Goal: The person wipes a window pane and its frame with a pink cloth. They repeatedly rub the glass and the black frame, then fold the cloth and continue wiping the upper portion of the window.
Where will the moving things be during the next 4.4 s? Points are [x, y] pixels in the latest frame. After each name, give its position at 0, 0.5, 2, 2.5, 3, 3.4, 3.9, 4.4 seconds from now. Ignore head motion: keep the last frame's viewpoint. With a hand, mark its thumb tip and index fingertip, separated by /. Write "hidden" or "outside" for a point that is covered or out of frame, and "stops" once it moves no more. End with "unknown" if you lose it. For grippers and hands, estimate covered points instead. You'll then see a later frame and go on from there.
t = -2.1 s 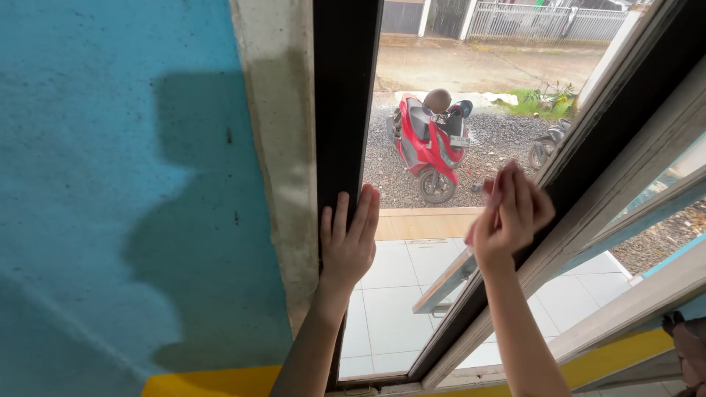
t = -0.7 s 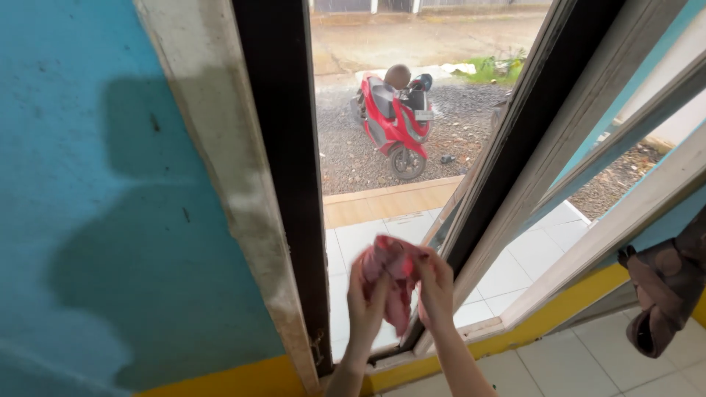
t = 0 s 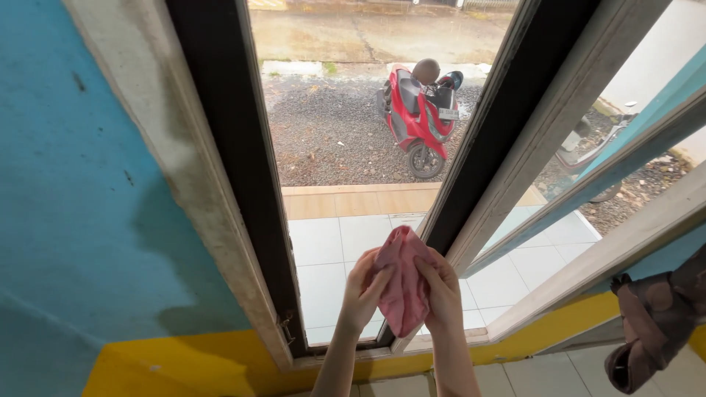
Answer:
pink cloth: [403, 280] [408, 298] [367, 323] [366, 317] [362, 328] [358, 322] [355, 302] [361, 290]
left hand: [389, 267]/[397, 251] [363, 280]/[366, 277] [366, 322]/[339, 282] [361, 326]/[344, 282] [302, 325]/[304, 304] [273, 314]/[274, 287] [263, 287]/[269, 264] [282, 287]/[289, 265]
right hand: [417, 260]/[412, 248] [455, 266]/[452, 260] [439, 319]/[431, 312] [368, 304]/[351, 302] [423, 305]/[413, 314] [437, 291]/[437, 268] [439, 275]/[436, 256] [447, 261]/[441, 258]

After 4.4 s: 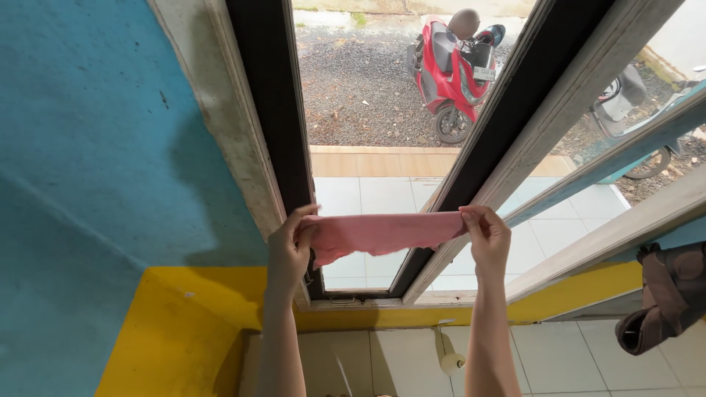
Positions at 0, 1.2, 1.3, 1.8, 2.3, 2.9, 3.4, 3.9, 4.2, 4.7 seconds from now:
pink cloth: [384, 233] [382, 249] [380, 251] [371, 265] [361, 265] [385, 266] [397, 246] [395, 273] [402, 272] [397, 262]
left hand: [311, 223]/[318, 204] [310, 238]/[316, 221] [311, 236]/[316, 215] [317, 243]/[322, 217] [312, 231]/[323, 209] [303, 248]/[306, 241] [381, 252]/[381, 241] [389, 260]/[396, 238] [383, 265]/[379, 258] [392, 232]/[401, 232]
right hand: [469, 213]/[463, 209] [456, 237]/[461, 237] [456, 242]/[458, 236] [432, 279]/[432, 275] [405, 289]/[412, 281] [463, 261]/[466, 264] [421, 239]/[421, 234] [403, 273]/[398, 252] [421, 258]/[412, 246] [416, 255]/[412, 241]

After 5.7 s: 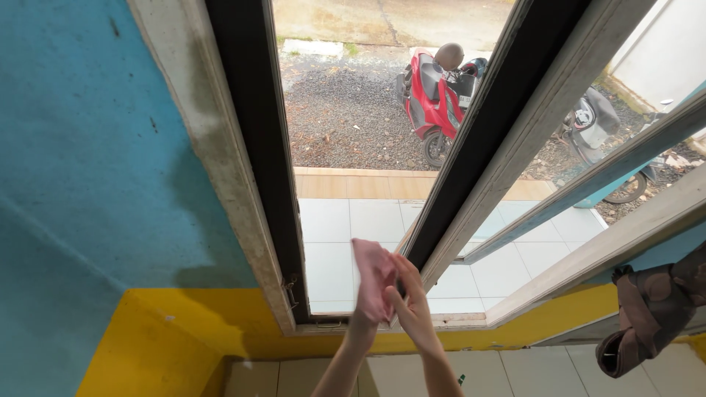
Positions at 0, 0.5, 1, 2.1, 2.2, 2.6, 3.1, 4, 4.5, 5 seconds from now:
pink cloth: [374, 279] [418, 267] [458, 22] [393, 140] [392, 143] [409, 144] [434, 102] [413, 176] [444, 37] [423, 151]
left hand: [397, 276]/[396, 256] [395, 283]/[381, 240] [310, 123]/[293, 78] [398, 180]/[399, 143] [393, 166]/[399, 135] [415, 163]/[423, 135] [469, 112]/[483, 75] [437, 192]/[444, 164] [485, 59]/[493, 1] [453, 171]/[464, 133]
right hand: [388, 286]/[387, 258] [416, 254]/[410, 237] [442, 46]/outside [405, 172]/[426, 131] [413, 165]/[438, 129] [439, 158]/[450, 141] [487, 134]/[498, 103] [516, 126]/[520, 92] [517, 134]/[520, 97] [509, 150]/[514, 113]

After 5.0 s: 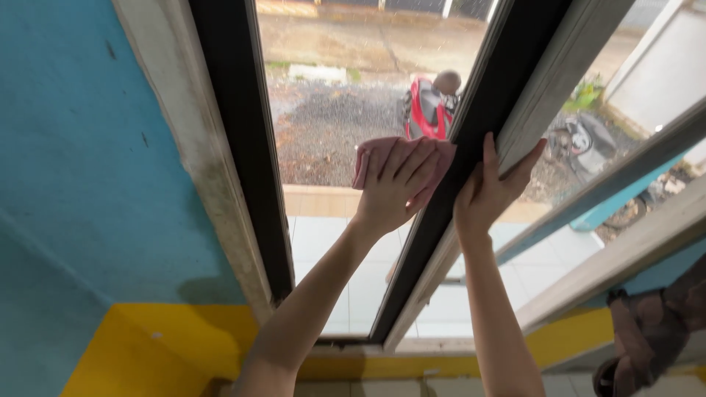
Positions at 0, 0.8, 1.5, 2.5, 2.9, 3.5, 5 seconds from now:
pink cloth: [404, 168] [398, 181] [384, 157] [321, 84] [308, 155] [318, 168] [393, 191]
left hand: [433, 188]/[442, 152] [395, 201]/[405, 175] [387, 177]/[391, 146] [318, 111]/[308, 69] [304, 175]/[301, 146] [315, 184]/[311, 154] [386, 205]/[397, 178]
right hand: [485, 168]/[489, 133] [394, 200]/[408, 174] [382, 181]/[397, 151] [321, 115]/[328, 79] [308, 179]/[309, 152] [320, 188]/[318, 158] [392, 212]/[400, 185]

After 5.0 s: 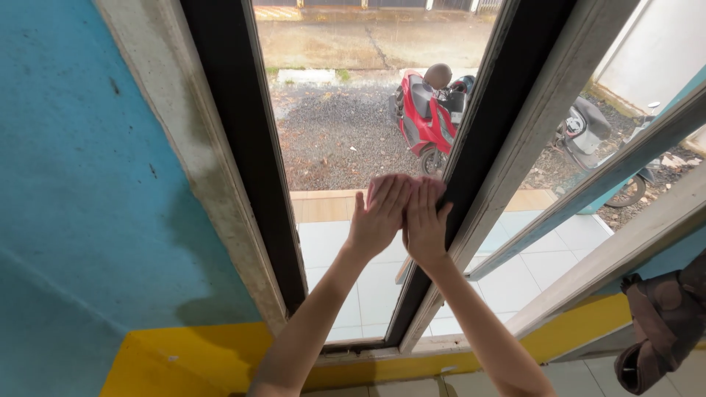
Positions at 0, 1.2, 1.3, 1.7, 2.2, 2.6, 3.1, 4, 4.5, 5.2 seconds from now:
pink cloth: [406, 194] [405, 202] [408, 186] [425, 112] [399, 208] [408, 168] [412, 157] [422, 115] [405, 186] [393, 103]
left hand: [401, 208]/[411, 181] [404, 218]/[407, 192] [408, 205]/[411, 177] [420, 142]/[424, 104] [396, 225]/[399, 199] [406, 186]/[410, 157] [410, 178]/[412, 149] [415, 143]/[423, 107] [403, 204]/[406, 175] [390, 134]/[393, 96]
right hand: [406, 214]/[412, 187] [402, 222]/[409, 196] [404, 209]/[412, 181] [419, 146]/[431, 109] [398, 228]/[404, 203] [408, 190]/[413, 164] [409, 182]/[419, 154] [417, 143]/[428, 113] [403, 206]/[410, 181] [389, 139]/[400, 102]

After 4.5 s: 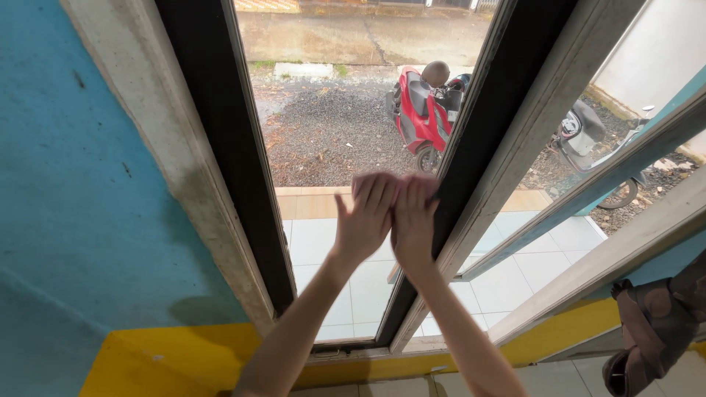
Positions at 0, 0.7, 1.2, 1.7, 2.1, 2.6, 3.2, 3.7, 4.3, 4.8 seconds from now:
pink cloth: [395, 191] [381, 105] [341, 203] [318, 167] [305, 158] [337, 160] [403, 176] [412, 217] [392, 259] [378, 274]
left hand: [392, 210]/[396, 180] [377, 137]/[381, 97] [341, 218]/[339, 190] [323, 188]/[313, 154] [305, 180]/[303, 147] [342, 184]/[336, 149] [397, 197]/[402, 166] [432, 254]/[442, 228] [383, 275]/[377, 235] [336, 267]/[375, 247]
right hand: [393, 211]/[400, 186] [376, 143]/[388, 104] [342, 224]/[344, 197] [316, 194]/[318, 160] [303, 184]/[305, 155] [350, 187]/[344, 158] [400, 201]/[409, 174] [419, 236]/[419, 209] [402, 298]/[393, 252] [412, 264]/[425, 236]

